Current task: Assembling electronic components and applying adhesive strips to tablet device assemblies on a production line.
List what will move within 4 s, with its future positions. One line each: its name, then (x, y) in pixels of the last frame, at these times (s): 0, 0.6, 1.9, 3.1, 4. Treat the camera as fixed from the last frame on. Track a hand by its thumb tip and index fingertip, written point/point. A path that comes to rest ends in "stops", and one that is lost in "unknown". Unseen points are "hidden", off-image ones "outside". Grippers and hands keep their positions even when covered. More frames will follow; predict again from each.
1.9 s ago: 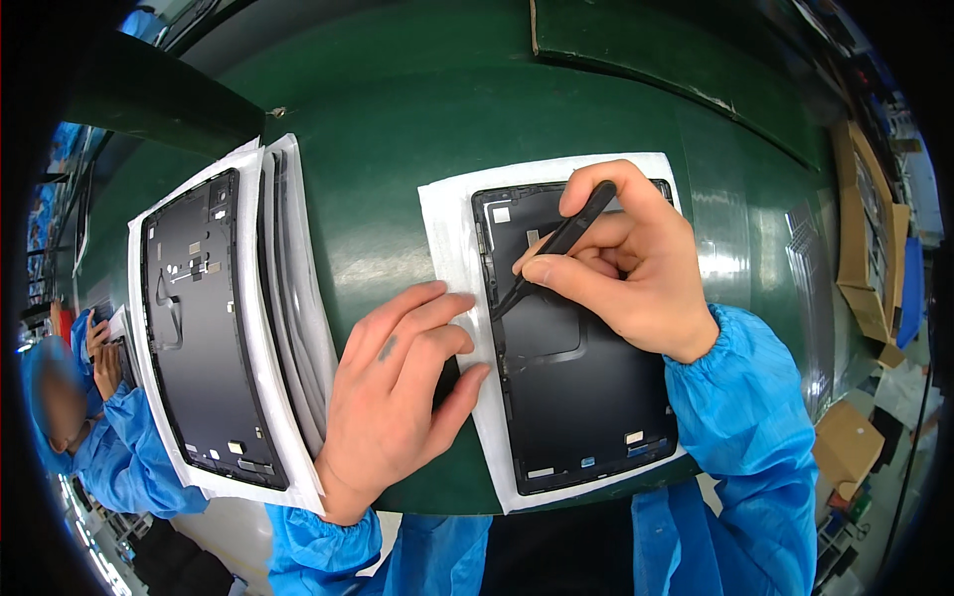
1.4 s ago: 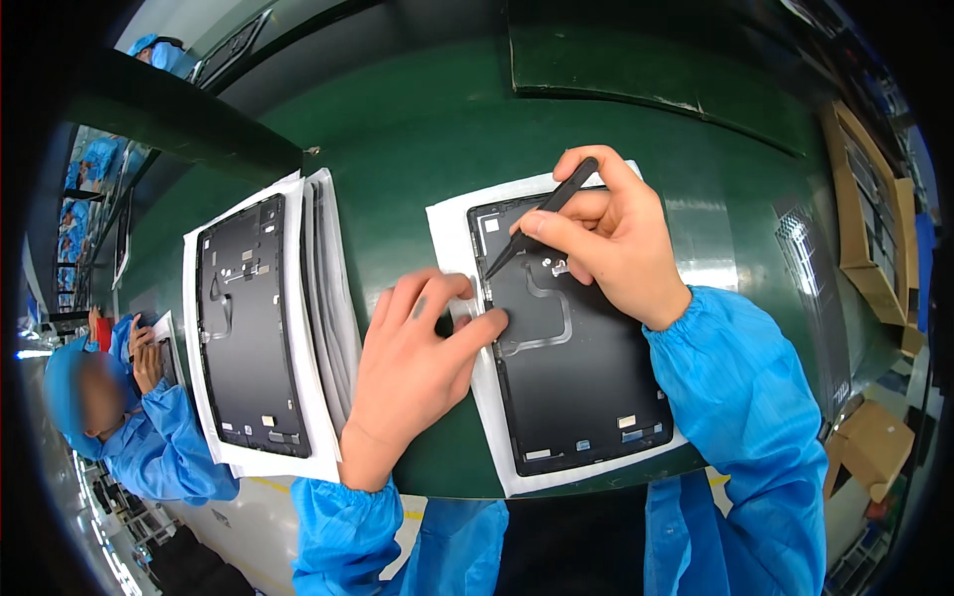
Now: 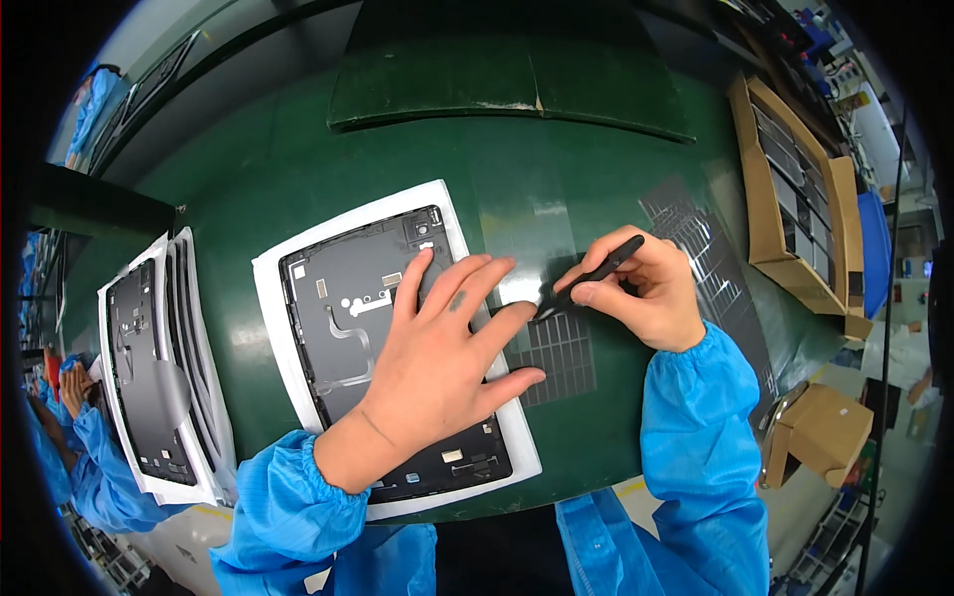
black tweezers: (592, 276) (587, 278) (590, 267) (342, 219) (333, 217)
small black adhesive strip: hidden (530, 330) (498, 331) (309, 294) (304, 291)
left hand: (523, 376)/(522, 315) (521, 379)/(515, 324) (426, 371)/(420, 341) (299, 341)/(290, 305) (295, 343)/(300, 306)
right hand: (576, 289)/(581, 267) (573, 291)/(577, 268) (586, 251)/(602, 224) (327, 217)/(351, 170) (320, 223)/(341, 177)

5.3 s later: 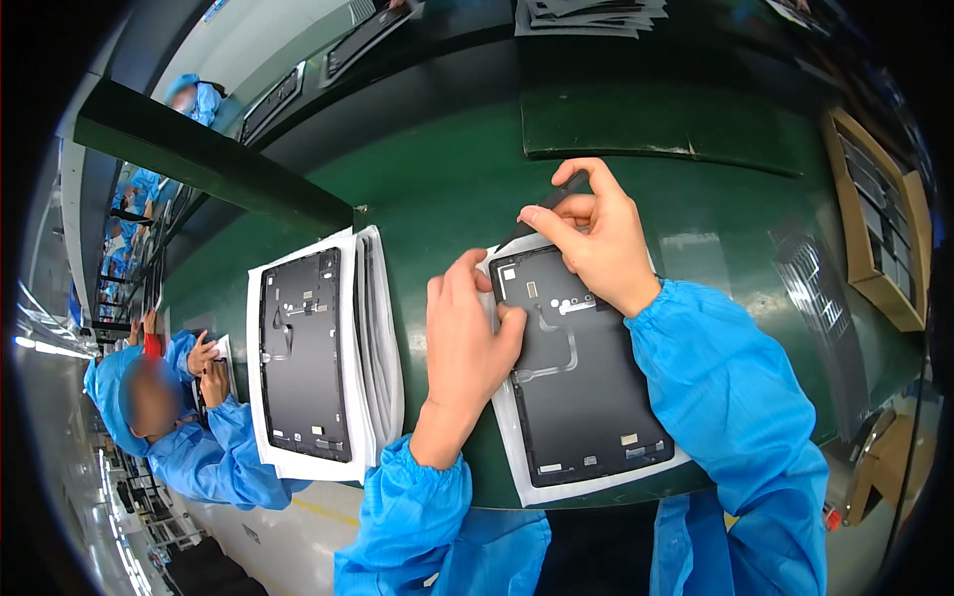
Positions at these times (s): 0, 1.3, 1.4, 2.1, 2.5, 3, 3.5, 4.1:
black tweezers: (543, 207) (721, 200) (721, 199) (684, 282) (688, 282) (686, 284) (690, 279) (702, 256)
small black adhesive strip: hidden hidden hidden hidden hidden hidden (639, 318) (649, 296)
left hand: (501, 306)/(480, 262) (596, 219)/(586, 179) (662, 296)/(658, 246) (625, 351)/(624, 294) (625, 353)/(627, 309) unknown
right hand: (532, 212)/(555, 183) (718, 194)/(714, 190) (719, 190)/(714, 185) (673, 293)/(669, 277) (677, 291)/(676, 273) (675, 292)/(674, 275) (679, 288)/(678, 271) (702, 252)/(701, 237)

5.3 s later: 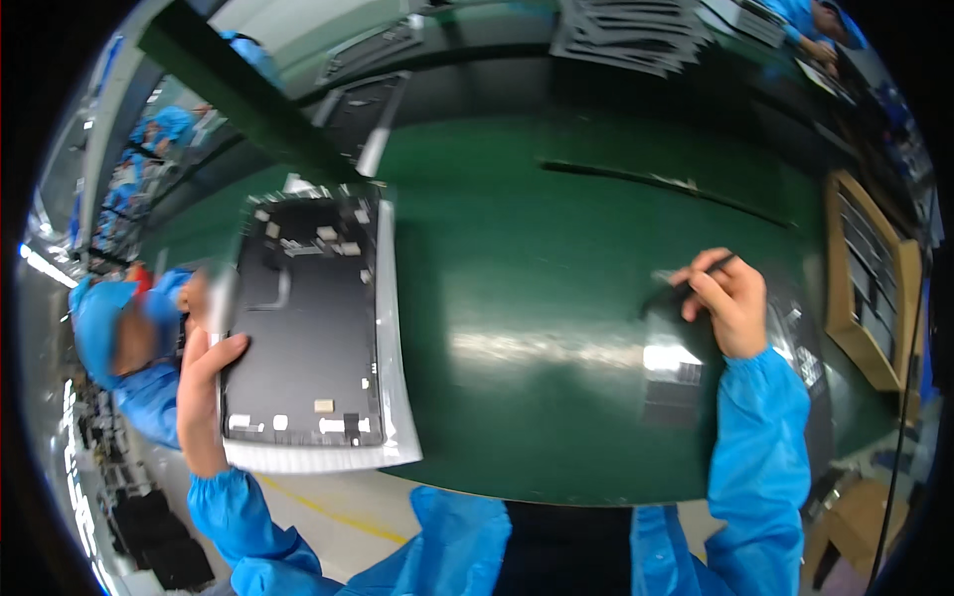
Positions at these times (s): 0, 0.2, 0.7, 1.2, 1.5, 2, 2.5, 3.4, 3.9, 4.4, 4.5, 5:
black tweezers: (687, 285) (695, 275) (587, 353) (565, 355) (575, 356) (570, 356) (567, 353) (564, 339) (566, 328) (725, 334) (724, 342) (724, 351)
black tablet housing on white foam sheet: (303, 320) (503, 343) (561, 357) (554, 351) (554, 351) (554, 351) (554, 351) (554, 351) (558, 354) (571, 356) stops
small black adhesive strip: hidden hidden (534, 398) (514, 403) (523, 404) (519, 403) (517, 397) (512, 389) hidden hidden hidden hidden
left hand: (235, 333)/(241, 301) (423, 383)/(407, 340) (493, 407)/(486, 396) (485, 421)/(491, 408) (489, 420)/(494, 409) (490, 421)/(495, 410) (487, 423)/(494, 410) (478, 411)/(504, 402) (474, 394)/(502, 397) (478, 388)/(504, 397) (519, 407)/(554, 412) (665, 388)/(679, 347)
right hand: (694, 274)/(692, 266) (724, 257)/(721, 246) (579, 357)/(581, 340) (554, 359)/(570, 332) (565, 359)/(581, 332) (561, 361)/(576, 334) (557, 359)/(569, 331) (549, 346)/(564, 319) (556, 332)/(571, 305) (718, 334)/(732, 312) (719, 344)/(729, 329) (716, 350)/(725, 336)

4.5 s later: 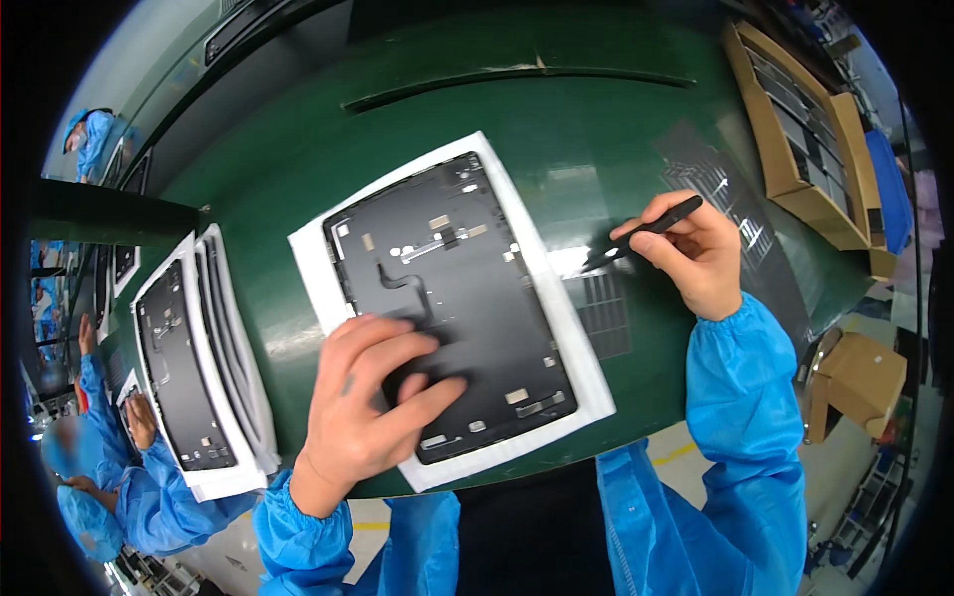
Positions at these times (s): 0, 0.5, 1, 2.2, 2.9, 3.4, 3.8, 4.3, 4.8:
black tweezers: (641, 235) (645, 246) (645, 248) (703, 220) (404, 236) (404, 238) (408, 234) (399, 224) (392, 205)
small black adhesive strip: hidden hidden (588, 289) hidden (376, 314) (378, 316) (381, 310) (380, 310) hidden
left hand: (409, 388)/(446, 384) (582, 309)/(583, 257) (584, 316)/(580, 267) (549, 355)/(545, 323) (364, 354)/(360, 327) (367, 356)/(361, 329) (366, 358)/(369, 328) (361, 365)/(375, 333) (354, 333)/(374, 313)
right hand: (636, 240)/(644, 218) (634, 248)/(641, 227) (631, 254)/(640, 237) (702, 214)/(714, 198) (394, 241)/(402, 196) (395, 244)/(403, 203) (396, 245)/(406, 204) (385, 237)/(399, 196) (381, 205)/(399, 171)

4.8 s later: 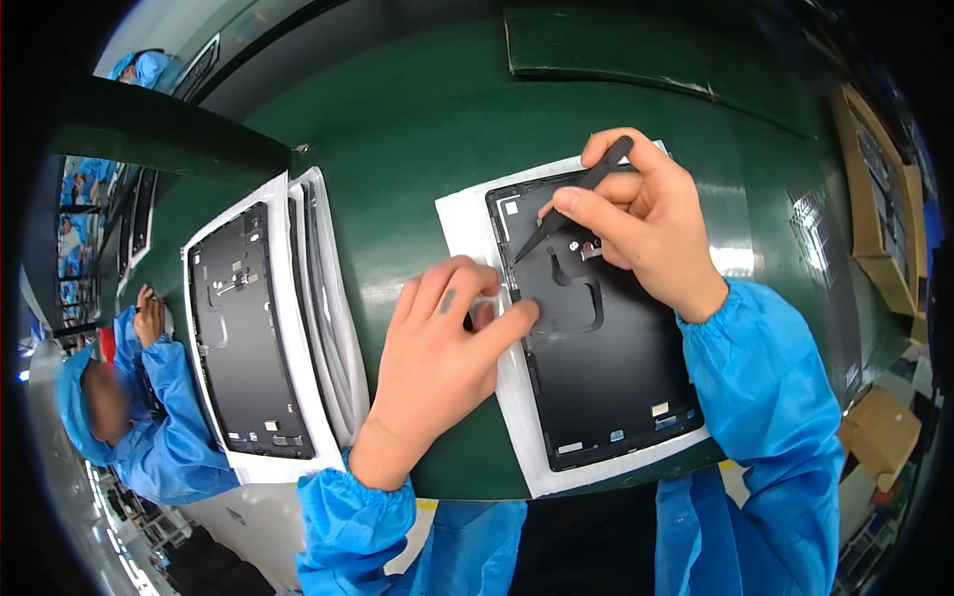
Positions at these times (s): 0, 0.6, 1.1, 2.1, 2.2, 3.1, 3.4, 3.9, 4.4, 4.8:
black tweezers: (574, 197) (782, 248) (776, 283) (784, 281) (780, 282) (570, 151) (560, 157) (566, 167) stops
small black adhesive strip: hidden hidden hidden (732, 306) (729, 306) (520, 234) (515, 239) stops
left hand: (484, 325)/(520, 308) (539, 302)/(581, 273) (725, 340)/(731, 285) (729, 343)/(726, 298) (727, 339)/(727, 298) (493, 285)/(492, 246) (497, 296)/(493, 247) stops
right hand: (567, 194)/(583, 161) (788, 239)/(804, 217) (766, 283)/(787, 264) (776, 282)/(798, 260) (772, 283)/(793, 261) (556, 152)/(570, 112) (548, 156)/(560, 111) (555, 167)/(574, 120) (550, 163)/(571, 119) (545, 168)/(564, 124)

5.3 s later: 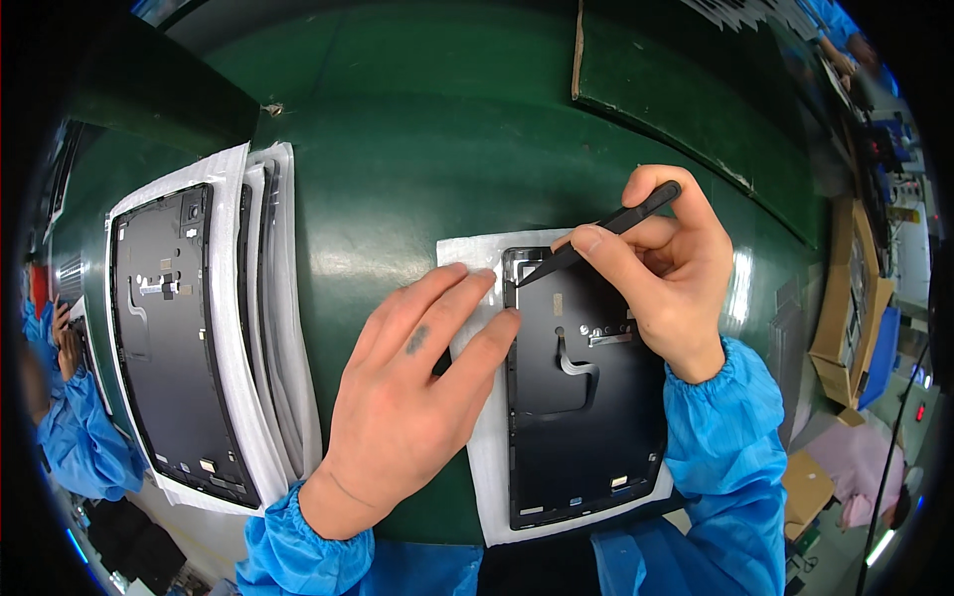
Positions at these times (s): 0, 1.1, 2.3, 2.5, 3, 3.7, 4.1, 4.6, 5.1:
black tweezers: (599, 234) (597, 233) (605, 212) (605, 206) (607, 198) (589, 204) (793, 234) (762, 285) (756, 279)
black tablet housing on white foam sheet: (586, 387) (586, 387) (586, 387) (586, 387) (586, 387) (591, 399) (588, 387) (469, 23) outside
left hand: (473, 357)/(500, 317) (474, 355)/(496, 321) (461, 328)/(473, 290) (476, 303)/(482, 240) (483, 274)/(485, 217) (476, 416)/(455, 419) (490, 397)/(479, 342) (373, 11)/(388, 3) (275, 206)/(279, 151)
right hand: (579, 229)/(616, 190) (574, 231)/(611, 196) (567, 232)/(602, 196) (590, 206)/(622, 176) (591, 197)/(618, 169) (561, 223)/(589, 189) (790, 227)/(800, 203) (765, 280)/(781, 277) (763, 277)/(777, 271)

